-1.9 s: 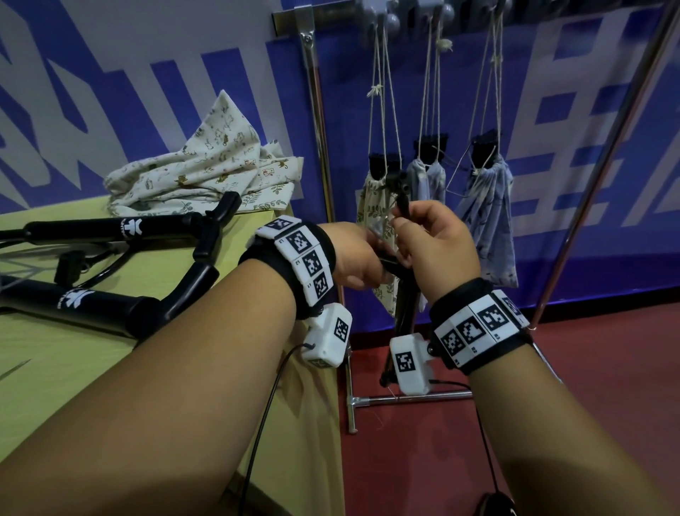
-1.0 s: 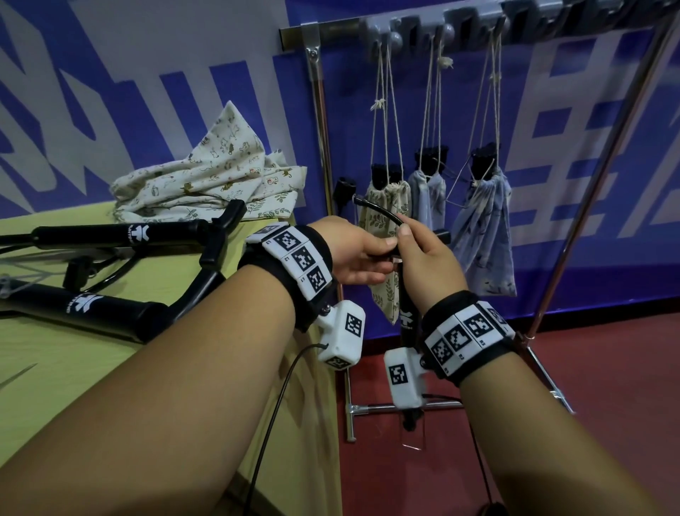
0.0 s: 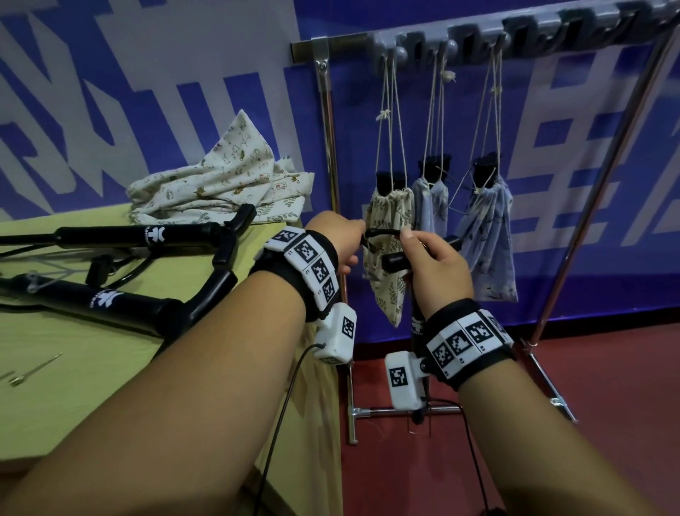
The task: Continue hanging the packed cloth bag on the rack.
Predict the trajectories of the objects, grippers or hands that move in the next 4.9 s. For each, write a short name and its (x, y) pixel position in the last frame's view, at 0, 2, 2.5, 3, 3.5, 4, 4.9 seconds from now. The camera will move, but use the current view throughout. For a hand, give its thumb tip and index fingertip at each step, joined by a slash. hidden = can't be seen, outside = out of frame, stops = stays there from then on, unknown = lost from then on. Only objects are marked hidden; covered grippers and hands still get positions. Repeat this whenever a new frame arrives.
black folding bracket (pump-like tube): (416, 317) (313, 241) (310, 245) (309, 248) (287, 232) (350, 167) (405, 370)
cream patterned drawstring cloth bag: (228, 165) (228, 165) (224, 171) (220, 177) (188, 98) (293, 97) (377, 339)
right hand: (408, 231)/(398, 237) (220, 114)/(226, 141) (219, 114)/(224, 141) (226, 124)/(229, 148) outside/(230, 31) outside (399, 246)/(397, 266)

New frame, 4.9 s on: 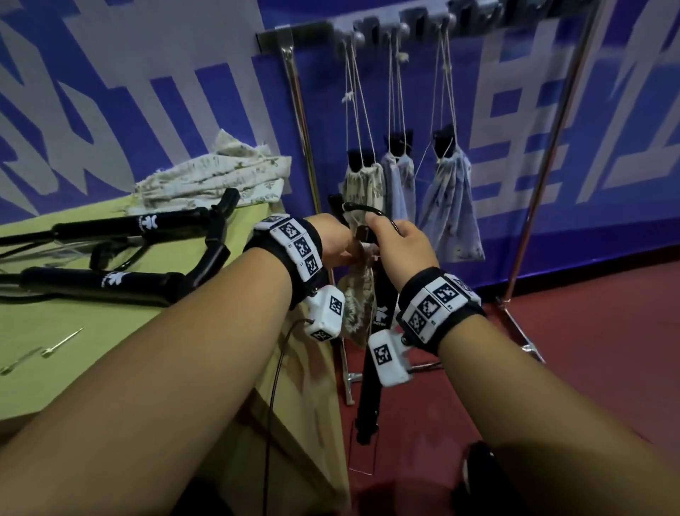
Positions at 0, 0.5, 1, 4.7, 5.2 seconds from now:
black folding bracket (pump-like tube): (381, 317) (387, 295) (400, 299) (409, 306) (404, 302)
left hand: (362, 237)/(362, 240) (348, 256)/(346, 258) (342, 251)/(350, 242) unknown
right hand: (368, 212)/(369, 231) (373, 213)/(373, 241) (393, 199)/(387, 231) (382, 218)/(379, 237) (376, 224)/(376, 249)

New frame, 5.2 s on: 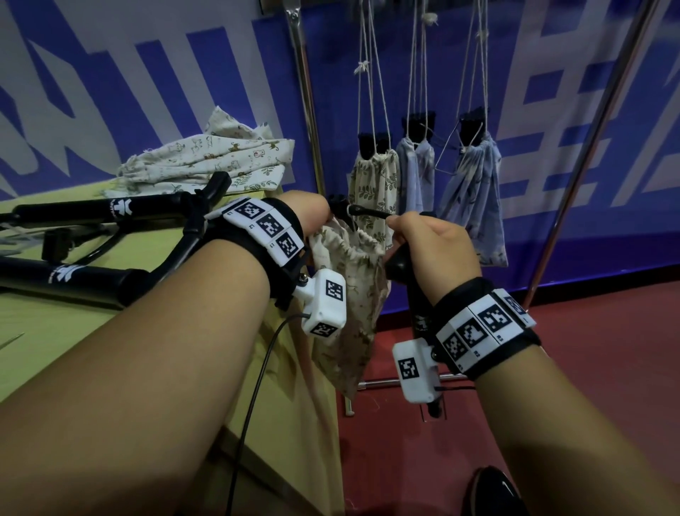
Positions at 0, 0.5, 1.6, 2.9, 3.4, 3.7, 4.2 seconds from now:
black folding bracket (pump-like tube): (421, 317) (430, 332) (391, 351) (377, 322) (366, 335) (383, 342) (414, 242)
cream patterned drawstring cloth bag: hidden (354, 266) (354, 303) (344, 233) (348, 234) (362, 250) (360, 290)
right hand: (390, 219)/(388, 249) (387, 231)/(387, 257) (376, 276)/(366, 258) (345, 285)/(355, 280) (342, 280)/(352, 296) (342, 264)/(352, 289) (383, 250)/(379, 258)

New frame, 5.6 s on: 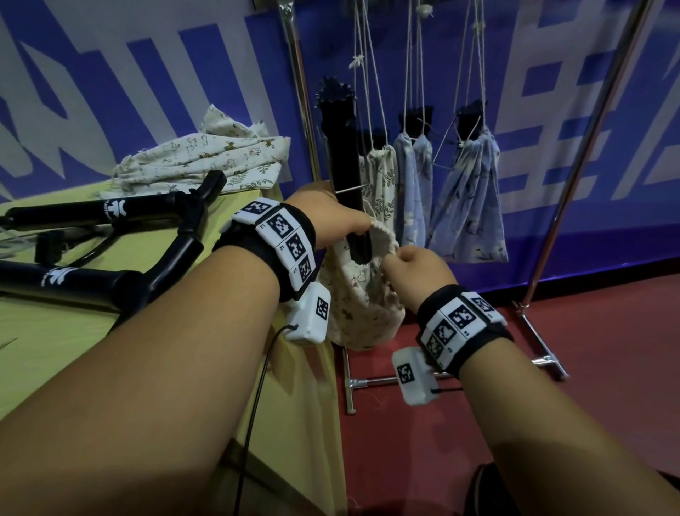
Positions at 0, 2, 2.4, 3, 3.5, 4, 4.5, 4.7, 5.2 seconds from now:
black folding bracket (pump-like tube): (348, 186) (367, 239) (374, 272) (354, 253) (368, 262) (350, 253) (350, 274) (341, 282) (331, 274)
cream patterned drawstring cloth bag: (363, 296) (359, 303) (366, 327) (365, 309) (362, 309) (370, 310) (364, 329) (357, 328) (355, 331)
right hand: (385, 259)/(391, 277) (394, 238)/(391, 253) (390, 248)/(383, 250) (383, 245)/(378, 231) (394, 247)/(388, 236) (381, 234)/(374, 222) (385, 231)/(381, 219) (385, 231)/(383, 221) (368, 241)/(376, 253)

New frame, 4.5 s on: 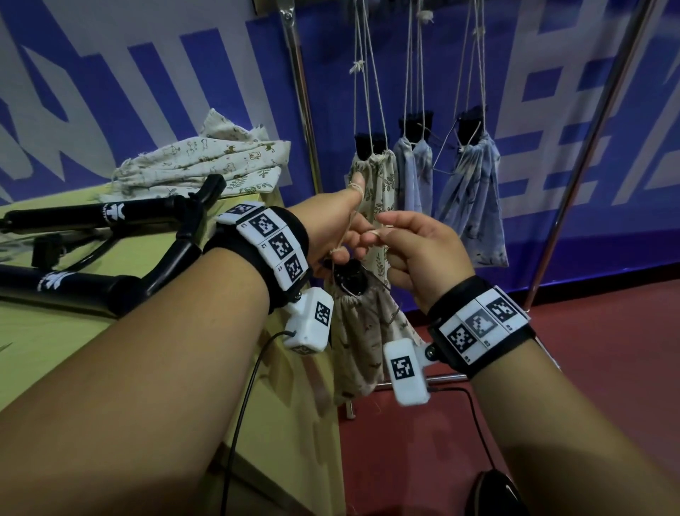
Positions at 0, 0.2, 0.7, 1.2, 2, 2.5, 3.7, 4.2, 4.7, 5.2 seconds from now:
black folding bracket (pump-like tube): (350, 279) (340, 287) (330, 279) (361, 271) (369, 276) (340, 283) (391, 326) (395, 337) (377, 315) (382, 316)
cream patterned drawstring cloth bag: (363, 335) (356, 334) (354, 337) (363, 317) (357, 337) (355, 340) (380, 379) (397, 403) (376, 367) (377, 367)
left hand: (363, 173)/(374, 240) (373, 191)/(373, 247) (365, 188)/(369, 245) (359, 151)/(359, 216) (331, 142)/(318, 187) (353, 150)/(340, 201) (401, 224)/(391, 239) (412, 241)/(405, 255) (386, 236)/(389, 213) (374, 237)/(379, 222)
right hand: (385, 236)/(381, 224) (384, 236)/(383, 226) (368, 246)/(376, 258) (400, 205)/(395, 220) (412, 270)/(408, 267) (404, 215)/(400, 235) (412, 184)/(411, 190) (420, 171)/(400, 182) (402, 202)/(397, 225) (385, 216)/(391, 231)

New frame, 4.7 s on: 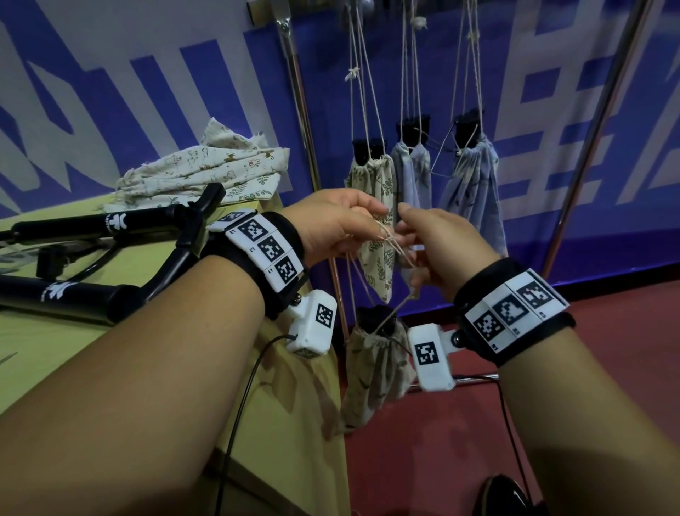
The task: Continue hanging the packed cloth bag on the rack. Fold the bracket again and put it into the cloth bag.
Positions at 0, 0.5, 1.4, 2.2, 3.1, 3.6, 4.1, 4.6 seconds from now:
black folding bracket (pump-like tube): (375, 320) (381, 321) (450, 316) (609, 178) (533, 114) (528, 119) (523, 125) (523, 125)
cream patterned drawstring cloth bag: (375, 372) (377, 373) (458, 405) outside (595, 164) (573, 187) (551, 203) (551, 203)
left hand: (383, 241)/(386, 218) (372, 242)/(377, 227) (450, 213)/(450, 233) (629, 25)/(637, 47) outside outside (514, 73)/(528, 72) (439, 130)/(452, 124)
right hand: (398, 207)/(394, 230) (382, 221)/(388, 237) (477, 188)/(480, 203) outside outside outside (530, 35)/(528, 42) (463, 80)/(462, 89)

